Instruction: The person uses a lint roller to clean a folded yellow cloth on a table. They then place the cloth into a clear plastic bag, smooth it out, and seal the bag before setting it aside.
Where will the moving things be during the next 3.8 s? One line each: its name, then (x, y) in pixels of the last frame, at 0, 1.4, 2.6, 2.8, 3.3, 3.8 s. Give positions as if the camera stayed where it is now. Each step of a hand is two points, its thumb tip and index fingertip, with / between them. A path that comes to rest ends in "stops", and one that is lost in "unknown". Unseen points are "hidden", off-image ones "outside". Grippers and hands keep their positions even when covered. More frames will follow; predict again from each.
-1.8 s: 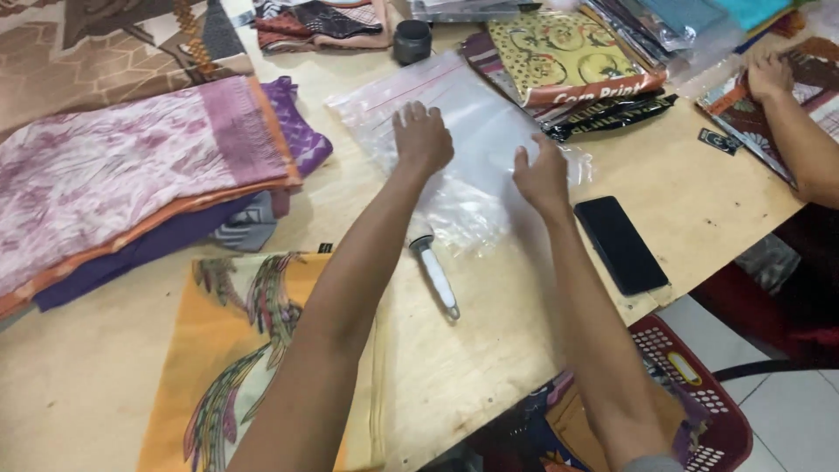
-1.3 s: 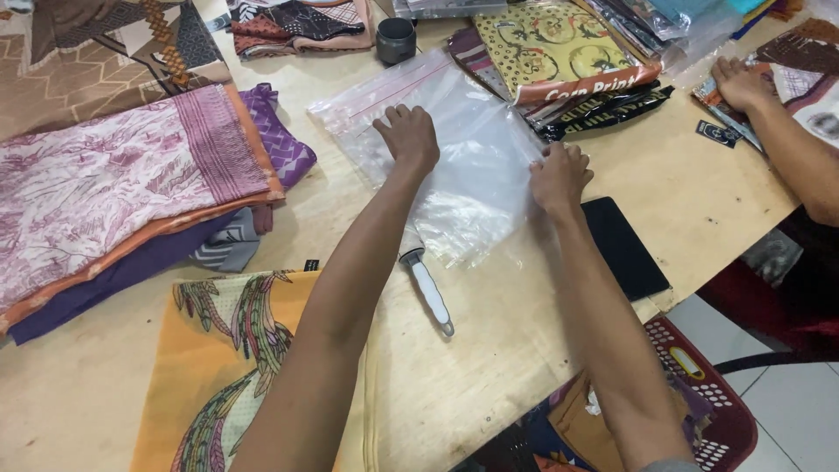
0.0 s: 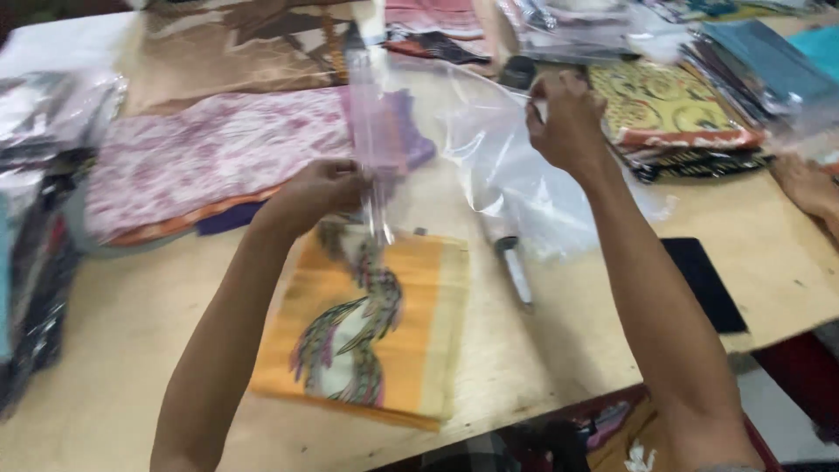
yellow patterned cloth: (363, 325) (363, 325) (387, 309) (386, 307) stops
clear plastic zip bag: (446, 144) (246, 330) (187, 340) (191, 337) (183, 361) (183, 361)
left hand: (374, 175)/(380, 188) (262, 386)/(295, 399) (176, 431)/(172, 426) (185, 442)/(183, 432) (382, 451)/(349, 409) (384, 365)/(350, 355)
right hand: (531, 107)/(532, 102) (295, 351)/(283, 334) (400, 243)/(419, 248) (407, 243)/(423, 244) (413, 252)/(432, 236) (423, 243)/(429, 225)

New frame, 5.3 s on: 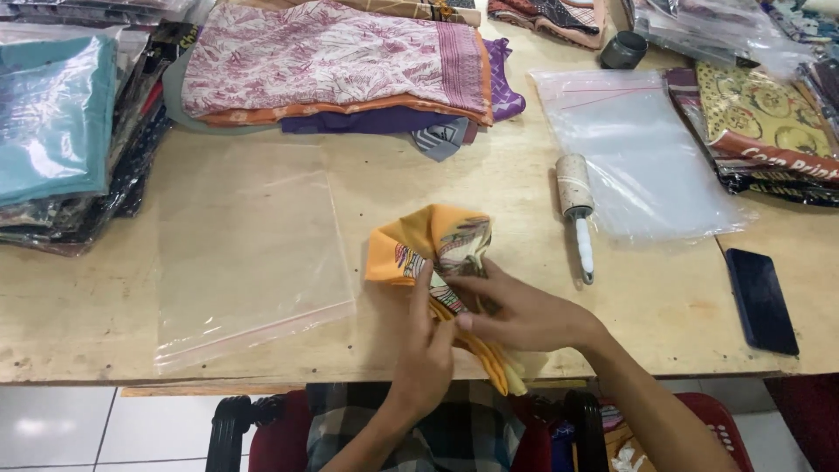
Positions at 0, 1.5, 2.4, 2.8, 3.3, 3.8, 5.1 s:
yellow patterned cloth: (439, 269) (416, 273) (520, 262) (395, 282) (404, 284) (413, 297) (378, 269)
clear plastic zip bag: (252, 246) (242, 248) (334, 245) (339, 242) (328, 217) (354, 207) (345, 196)
left hand: (453, 311)/(428, 258) (286, 338)/(273, 285) (385, 295)/(393, 286) (401, 295)/(401, 283) (358, 244)/(358, 243) (365, 289)/(379, 264) (350, 262)/(370, 249)
right hand: (456, 317)/(440, 273) (409, 301)/(410, 267) (530, 285)/(532, 257) (396, 325)/(394, 287) (410, 331)/(393, 299) (411, 311)/(398, 288) (379, 261)/(393, 265)

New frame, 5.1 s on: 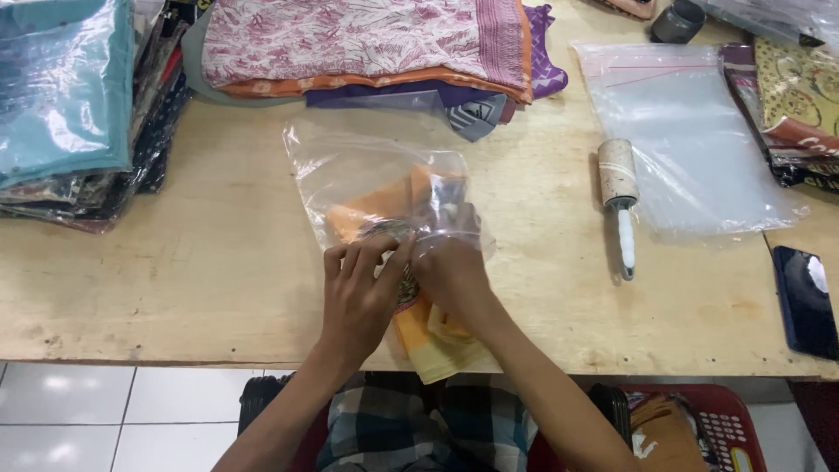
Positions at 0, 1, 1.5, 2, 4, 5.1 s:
yellow patterned cloth: (409, 256) (408, 242) (420, 250) (417, 240) (370, 223) (383, 224)
clear plastic zip bag: (387, 184) (384, 184) (391, 182) (396, 185) (377, 210) (388, 215)
left hand: (389, 253)/(411, 241) (405, 263)/(423, 245) (413, 259)/(431, 240) (424, 269)/(439, 247) (418, 333)/(423, 324) (419, 255)/(424, 246)
right hand: (412, 248)/(424, 251) (412, 227)/(412, 203) (416, 257)/(411, 235) (380, 234)/(393, 188) (402, 234)/(391, 193) (427, 271)/(423, 231)

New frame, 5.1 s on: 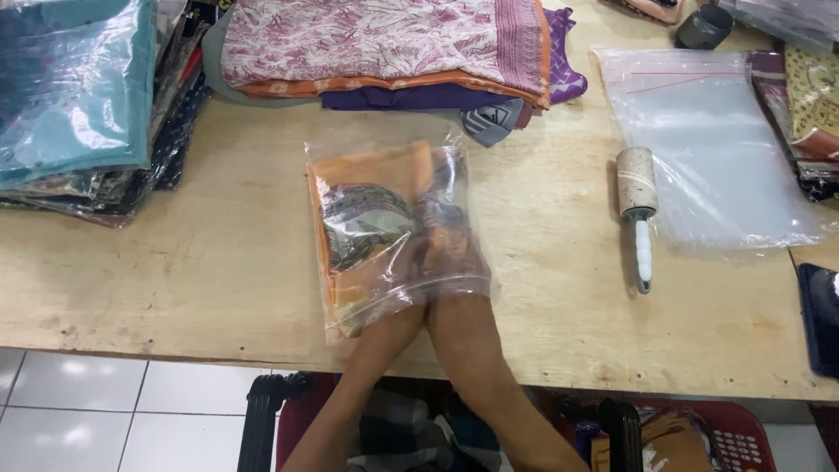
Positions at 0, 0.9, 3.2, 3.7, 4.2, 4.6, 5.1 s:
clear plastic zip bag: (396, 220) (405, 226) (387, 212) (389, 204) (383, 205) (382, 209) (384, 212)
left hand: (426, 262)/(432, 253) (445, 279)/(446, 254) (375, 180)/(359, 165) (362, 161)/(327, 148) (308, 182)/(297, 147) (371, 165)/(343, 136) (391, 181)/(335, 153)
right hand: (434, 279)/(431, 238) (463, 301)/(464, 275) (406, 170)/(413, 173) (436, 162)/(414, 135) (423, 154)/(391, 132) (390, 193)/(386, 178) (379, 167)/(392, 134)

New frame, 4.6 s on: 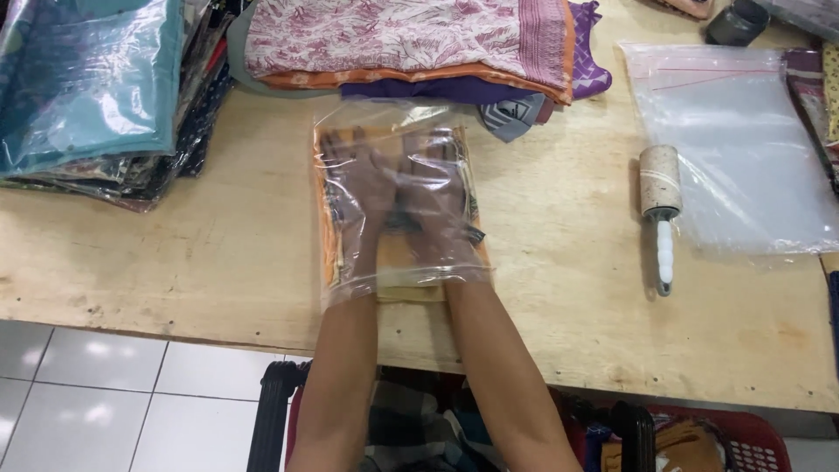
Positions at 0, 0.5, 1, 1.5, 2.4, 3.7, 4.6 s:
yellow patterned cloth: (399, 210) (401, 210) (435, 227) (432, 210) (420, 198) (425, 214) (421, 211)
clear plastic zip bag: (399, 199) (401, 201) (433, 218) (429, 210) (424, 211) (428, 233) (425, 227)
left hand: (389, 154)/(362, 124) (409, 170)/(354, 140) (475, 316)/(469, 295) (376, 312)/(419, 263) (373, 306)/(383, 259) (448, 388)/(468, 369) (415, 284)/(369, 249)
right hand: (407, 184)/(403, 168) (398, 156)/(411, 123) (411, 180)/(425, 160) (399, 183)/(416, 144) (352, 184)/(355, 150) (398, 190)/(414, 152) (404, 227)/(419, 197)

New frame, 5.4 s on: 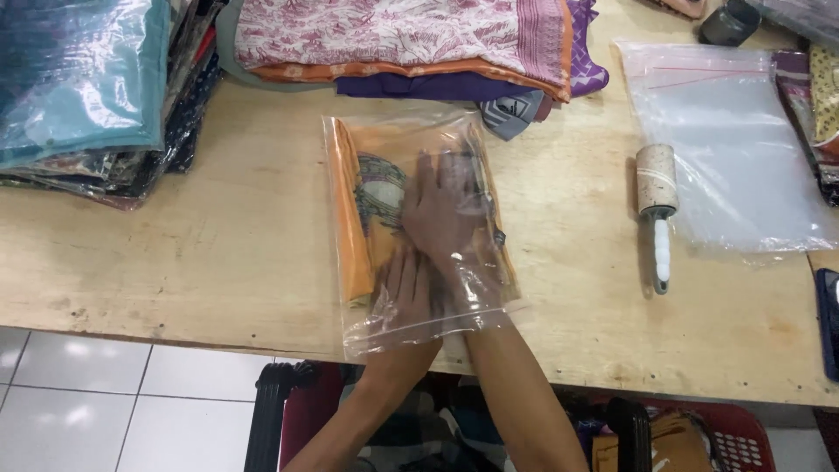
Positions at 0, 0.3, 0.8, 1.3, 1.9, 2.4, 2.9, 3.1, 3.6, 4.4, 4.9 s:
yellow patterned cloth: (417, 212) (417, 209) (417, 206) (416, 203) (416, 201) (412, 203) (413, 202) (411, 203) (413, 203) (415, 198) (425, 255)
clear plastic zip bag: (419, 229) (421, 230) (422, 229) (420, 226) (421, 225) (416, 225) (417, 224) (415, 226) (417, 225) (421, 224) (425, 280)
left hand: (434, 298)/(424, 253) (438, 298)/(427, 257) (432, 290)/(402, 251) (427, 290)/(396, 254) (421, 305)/(426, 260) (418, 309)/(414, 266) (420, 309)/(411, 263) (420, 313)/(413, 263) (419, 302)/(416, 266) (422, 299)/(415, 262) (415, 379)/(418, 344)
right hand: (411, 178)/(423, 149) (409, 164)/(424, 132) (447, 147)/(431, 122) (424, 147)/(428, 141) (371, 176)/(353, 132) (365, 185)/(330, 136) (333, 163)/(334, 135) (324, 182)/(324, 138) (404, 156)/(405, 148) (414, 181)/(437, 149) (413, 374)/(408, 332)

